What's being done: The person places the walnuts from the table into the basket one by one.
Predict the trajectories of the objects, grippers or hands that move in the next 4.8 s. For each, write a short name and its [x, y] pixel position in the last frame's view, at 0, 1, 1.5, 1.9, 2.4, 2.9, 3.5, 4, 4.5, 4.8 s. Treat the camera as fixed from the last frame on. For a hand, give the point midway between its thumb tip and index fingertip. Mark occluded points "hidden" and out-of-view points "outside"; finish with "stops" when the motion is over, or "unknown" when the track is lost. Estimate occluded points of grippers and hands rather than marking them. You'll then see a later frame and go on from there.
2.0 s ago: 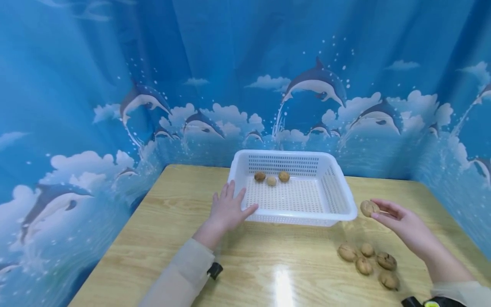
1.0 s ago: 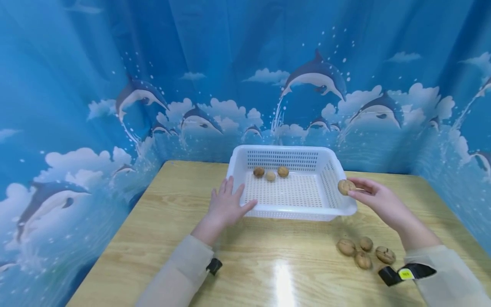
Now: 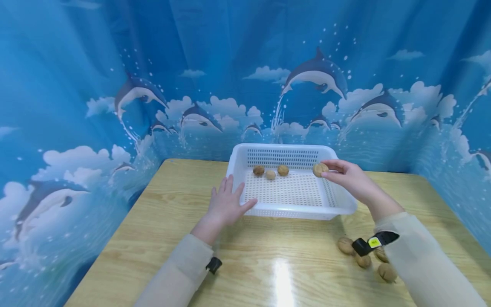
light brown walnut: [320, 170] [300, 149] [291, 151] [291, 156] [291, 164] [292, 169] [293, 173] stops
right hand: [321, 166] [299, 147] [291, 150] [291, 155] [291, 163] [292, 167] [296, 169] [300, 157] [310, 162] [321, 172]

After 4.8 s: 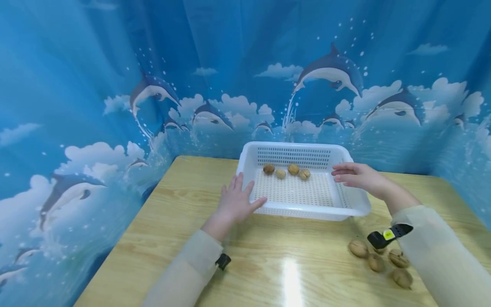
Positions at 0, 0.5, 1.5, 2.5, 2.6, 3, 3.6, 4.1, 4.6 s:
walnut with dark crack: [399, 258] [399, 258] [399, 258] [399, 258] [399, 258] [399, 258] [399, 258] [398, 251] [394, 234]
right hand: [334, 172] [352, 187] [385, 218] [393, 240] [393, 241] [393, 246] [393, 254] [394, 244] [393, 230]

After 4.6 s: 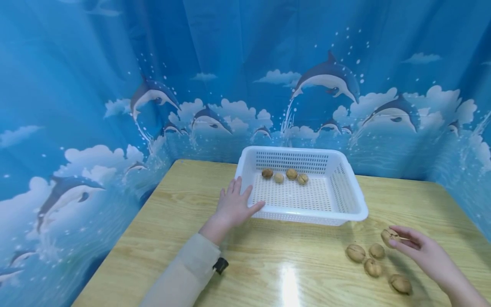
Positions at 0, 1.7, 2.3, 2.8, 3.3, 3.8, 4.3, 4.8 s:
walnut with dark crack: [390, 238] [366, 206] [349, 189] [339, 175] [332, 163] [326, 158] [324, 162] [322, 166]
right hand: [390, 234] [366, 199] [349, 184] [338, 170] [330, 159] [325, 154] [324, 158] [321, 163]

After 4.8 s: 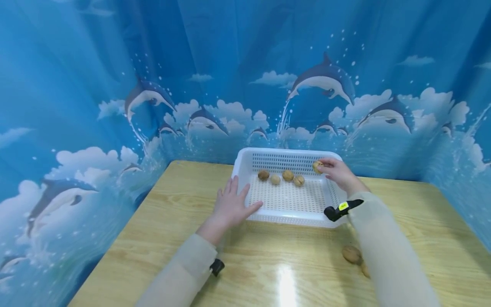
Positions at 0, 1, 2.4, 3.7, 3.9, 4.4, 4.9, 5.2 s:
walnut with dark crack: [318, 167] [313, 176] [311, 180] stops
right hand: [317, 164] [312, 174] [331, 169] [366, 218] [369, 225] [378, 254] [379, 273] [384, 281]

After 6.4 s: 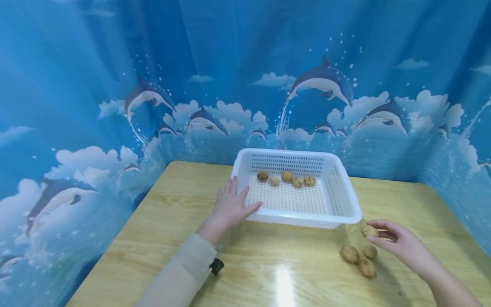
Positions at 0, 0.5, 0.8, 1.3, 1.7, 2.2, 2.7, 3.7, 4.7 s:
oval brown walnut: [370, 232] [354, 208] [341, 192] [316, 178] [305, 167] [291, 155] [280, 156] [263, 174] [251, 181]
right hand: [368, 230] [351, 206] [339, 190] [313, 177] [301, 165] [287, 154] [275, 156] [259, 174] [297, 165]

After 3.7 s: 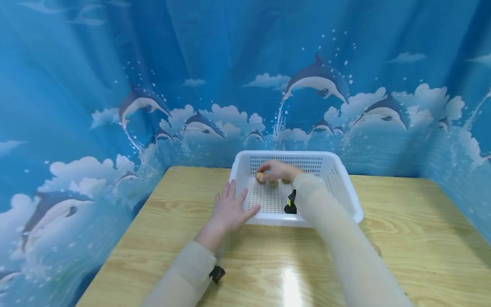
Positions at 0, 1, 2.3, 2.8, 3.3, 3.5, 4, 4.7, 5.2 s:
oval brown walnut: [261, 177] [249, 183] stops
large tan walnut: [351, 255] [351, 255] [351, 255] [351, 255] [351, 255] [352, 254] [353, 251] [353, 221] [333, 198]
right hand: [258, 176] [294, 166] [364, 215] [361, 245] [352, 251] [351, 252] [350, 250] [354, 219] [334, 194]

